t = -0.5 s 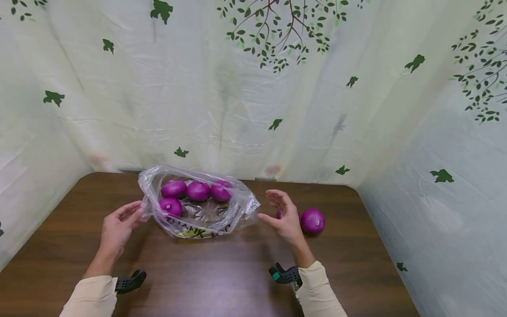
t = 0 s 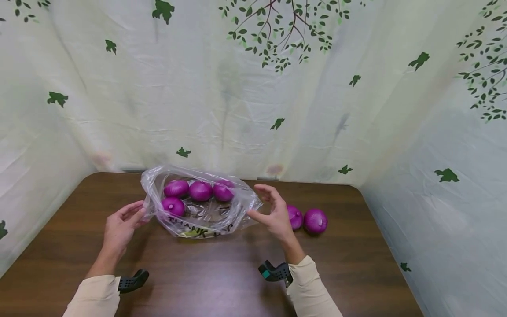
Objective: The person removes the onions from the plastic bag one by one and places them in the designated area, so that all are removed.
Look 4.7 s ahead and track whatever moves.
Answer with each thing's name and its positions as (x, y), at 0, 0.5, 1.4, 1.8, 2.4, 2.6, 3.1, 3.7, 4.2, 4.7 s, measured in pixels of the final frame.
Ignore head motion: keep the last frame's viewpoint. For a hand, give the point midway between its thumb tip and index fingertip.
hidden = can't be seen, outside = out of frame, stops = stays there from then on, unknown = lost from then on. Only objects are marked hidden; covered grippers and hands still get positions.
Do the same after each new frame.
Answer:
right hand: (244, 199) (227, 198) (197, 198) (191, 199) (178, 201) (175, 201) (171, 203) (169, 206) (166, 205) (164, 209)

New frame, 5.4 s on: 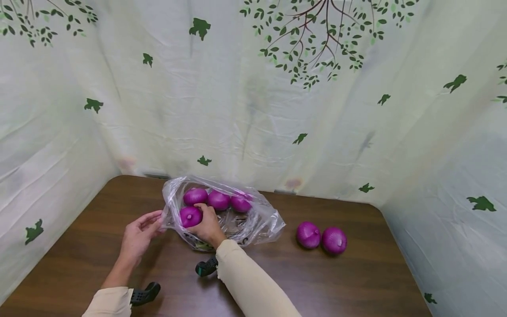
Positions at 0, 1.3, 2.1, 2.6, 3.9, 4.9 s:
purple onion: (191, 217) (205, 213) (213, 214) (226, 211) (268, 207) (294, 209)
right hand: (183, 218) (197, 211) (205, 213) (218, 210) (261, 205) (288, 207)

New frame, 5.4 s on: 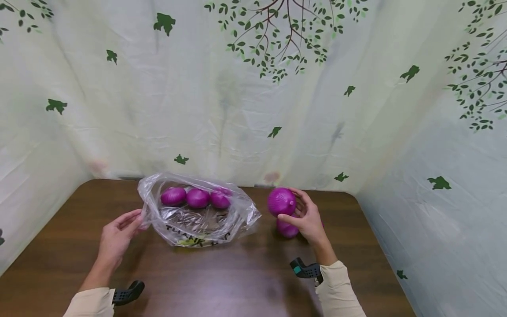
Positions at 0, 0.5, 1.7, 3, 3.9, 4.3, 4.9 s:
purple onion: (282, 203) (295, 207) (324, 212) (340, 222) (340, 229) stops
right hand: (276, 202) (290, 206) (318, 209) (334, 221) (332, 227) stops

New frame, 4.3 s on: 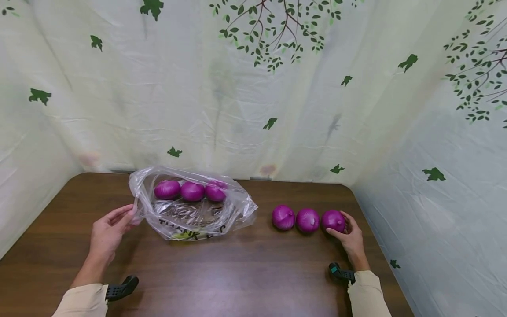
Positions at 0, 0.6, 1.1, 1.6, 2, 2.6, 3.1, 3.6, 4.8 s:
right hand: (327, 219) (326, 220) (326, 220) (326, 220) (327, 220) (334, 211) (329, 199) (314, 193) (281, 183)

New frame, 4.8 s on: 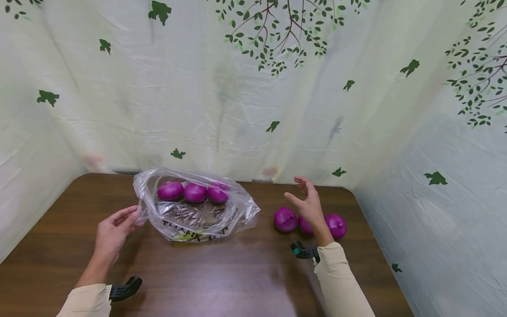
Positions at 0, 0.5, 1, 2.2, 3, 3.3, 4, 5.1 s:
right hand: (283, 185) (265, 182) (250, 183) (211, 192) (203, 196) (204, 193) (210, 192) (210, 188)

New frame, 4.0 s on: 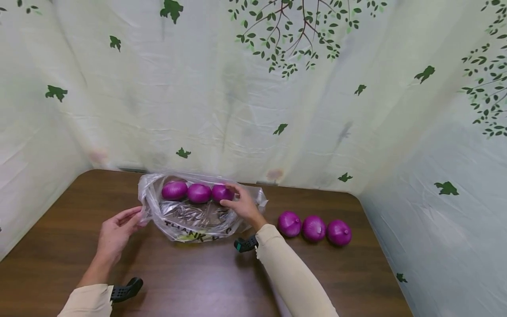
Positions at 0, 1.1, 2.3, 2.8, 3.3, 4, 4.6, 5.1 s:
purple onion: (223, 194) (221, 192) (220, 192) (218, 195) (223, 196) (238, 203) (255, 210) (268, 217)
right hand: (215, 193) (215, 189) (212, 192) (211, 195) (216, 196) (231, 203) (247, 209) (260, 217)

